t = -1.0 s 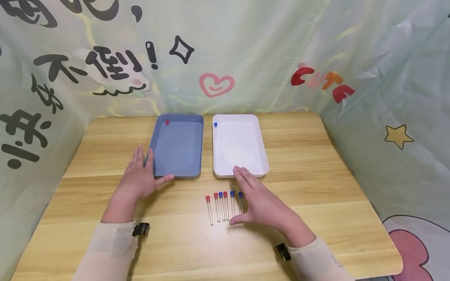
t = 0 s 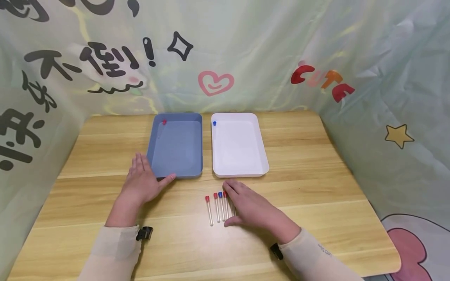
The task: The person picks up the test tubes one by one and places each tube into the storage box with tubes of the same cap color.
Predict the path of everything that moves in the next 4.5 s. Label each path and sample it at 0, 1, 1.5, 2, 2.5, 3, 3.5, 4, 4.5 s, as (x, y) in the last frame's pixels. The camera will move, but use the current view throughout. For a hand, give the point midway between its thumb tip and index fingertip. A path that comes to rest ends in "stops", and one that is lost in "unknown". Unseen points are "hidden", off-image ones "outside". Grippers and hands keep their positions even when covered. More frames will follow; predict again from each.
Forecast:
red-capped test tube: (226, 206) (227, 206) (224, 202) (216, 193) (208, 182) (202, 180) (196, 175) (190, 170) (185, 166)
right hand: (227, 204) (227, 206) (224, 204) (217, 193) (209, 183) (202, 180) unknown

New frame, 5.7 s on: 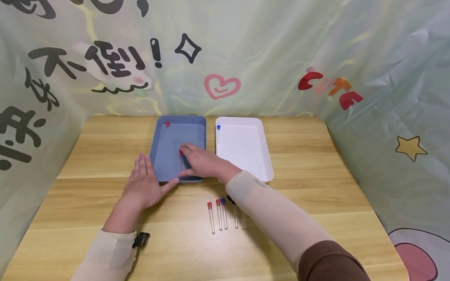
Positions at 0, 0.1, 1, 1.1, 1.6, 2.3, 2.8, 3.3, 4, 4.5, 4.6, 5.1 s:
right hand: (182, 162) (182, 162) (183, 163) (184, 164) (183, 164) (186, 159) (192, 159) (197, 165) (204, 176) (210, 201) (211, 205) (215, 220)

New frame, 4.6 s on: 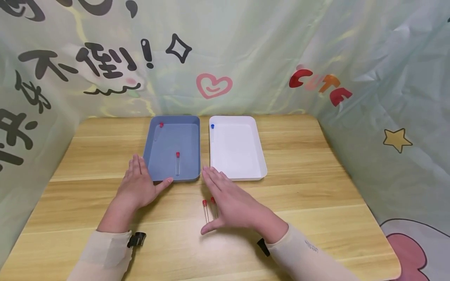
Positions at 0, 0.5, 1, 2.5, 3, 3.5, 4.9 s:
red-capped test tube: (214, 210) (214, 210) (214, 210) (214, 213) (215, 213) (215, 212) (212, 198)
right hand: (205, 202) (209, 217) (213, 213) (213, 213) (214, 214) (213, 213) (211, 198)

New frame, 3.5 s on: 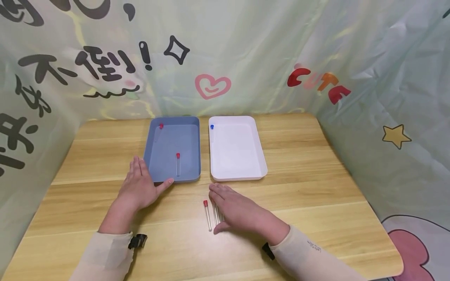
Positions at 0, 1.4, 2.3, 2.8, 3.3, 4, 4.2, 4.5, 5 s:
red-capped test tube: (215, 212) (212, 197) (205, 181) (200, 172) (194, 163) (188, 161) (186, 162) stops
right hand: (214, 213) (211, 198) (204, 182) (199, 171) (193, 161) (188, 160) (186, 162) stops

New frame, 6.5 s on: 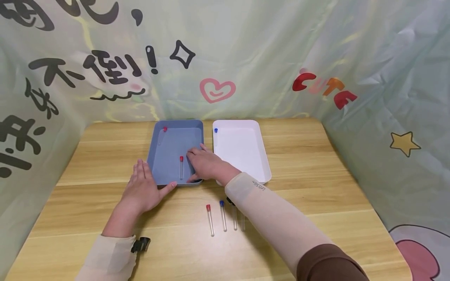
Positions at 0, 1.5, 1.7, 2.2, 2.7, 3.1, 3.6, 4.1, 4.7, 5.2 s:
right hand: (190, 168) (192, 174) (193, 178) (197, 191) (200, 205) (203, 212) (209, 219) stops

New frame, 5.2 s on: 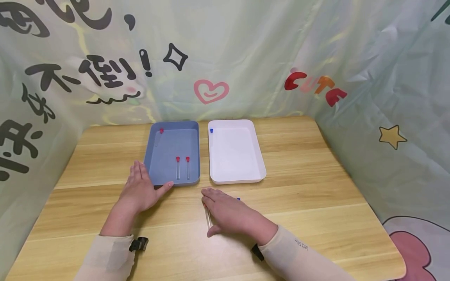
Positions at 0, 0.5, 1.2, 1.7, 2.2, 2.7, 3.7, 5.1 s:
red-capped test tube: (207, 217) (207, 217) (203, 210) (199, 200) (198, 189) (197, 179) hidden (192, 167)

